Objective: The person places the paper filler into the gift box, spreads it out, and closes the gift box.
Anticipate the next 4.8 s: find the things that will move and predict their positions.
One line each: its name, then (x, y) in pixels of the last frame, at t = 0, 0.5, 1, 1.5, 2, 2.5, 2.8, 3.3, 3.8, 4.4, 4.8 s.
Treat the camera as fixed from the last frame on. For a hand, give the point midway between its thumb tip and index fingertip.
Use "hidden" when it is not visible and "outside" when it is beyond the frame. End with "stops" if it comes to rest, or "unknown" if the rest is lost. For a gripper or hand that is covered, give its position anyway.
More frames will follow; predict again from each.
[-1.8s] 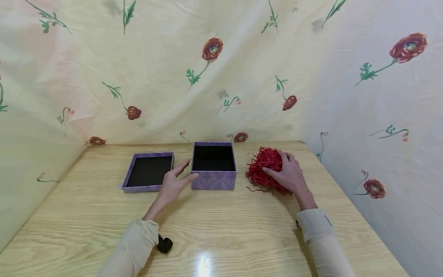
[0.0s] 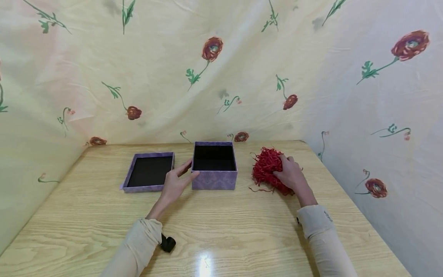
red shredded paper filler: (270, 168) (274, 163) (267, 156) (258, 150) (245, 144) (234, 143) (228, 143) (219, 146) (213, 150) (208, 155) (205, 157)
right hand: (284, 164) (290, 160) (283, 152) (272, 145) (260, 140) (249, 139) (243, 140) (233, 142) (226, 145) (217, 150) (212, 155)

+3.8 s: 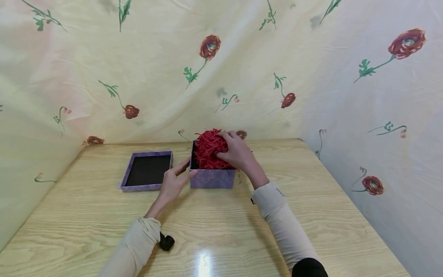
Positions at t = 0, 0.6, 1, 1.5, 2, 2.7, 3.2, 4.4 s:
red shredded paper filler: (211, 149) (206, 154) (204, 156) (203, 157) (210, 155) (204, 155) (203, 156) (201, 158)
right hand: (224, 144) (215, 149) (210, 154) (209, 153) (225, 147) (213, 152) (215, 154) (207, 154)

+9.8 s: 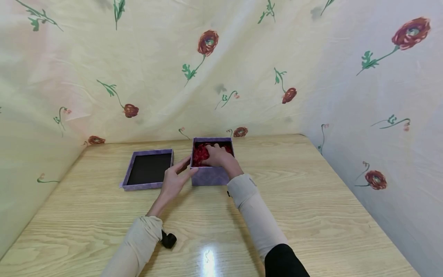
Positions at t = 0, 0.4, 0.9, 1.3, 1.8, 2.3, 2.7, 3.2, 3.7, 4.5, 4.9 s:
left hand: (201, 161) (200, 161) (191, 157) (161, 153) (138, 159) (132, 167) (134, 173) (136, 177) (137, 177) (134, 175) (133, 172)
right hand: (210, 154) (210, 149) (207, 141) (186, 147) (172, 156) (171, 165) (174, 171) (171, 173) (171, 174) (169, 169) (171, 165)

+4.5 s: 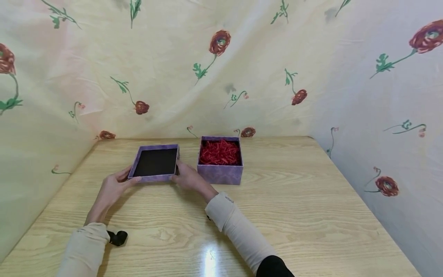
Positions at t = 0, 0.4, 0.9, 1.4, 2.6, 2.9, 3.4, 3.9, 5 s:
purple gift box lid with ribbon: (155, 163) (154, 160) (153, 153) (161, 144) (199, 133) (206, 132) (214, 129) (220, 126) (219, 127)
left hand: (142, 171) (142, 168) (141, 162) (148, 154) (187, 141) (194, 140) (203, 139) (207, 136) (199, 127)
right hand: (177, 167) (179, 163) (180, 157) (186, 149) (223, 140) (230, 139) (238, 135) (244, 131) (248, 129)

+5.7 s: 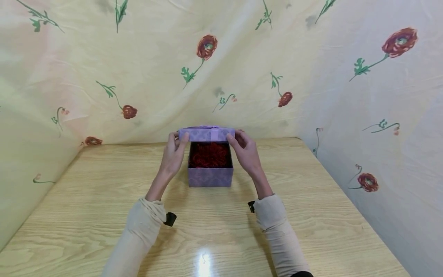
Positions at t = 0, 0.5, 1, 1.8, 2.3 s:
purple gift box lid with ribbon: (207, 133) (210, 139) (210, 146) (210, 151) (211, 154)
left hand: (193, 134) (197, 143) (198, 151) (199, 159) (200, 162)
right hand: (235, 133) (238, 139) (236, 151) (236, 157) (237, 158)

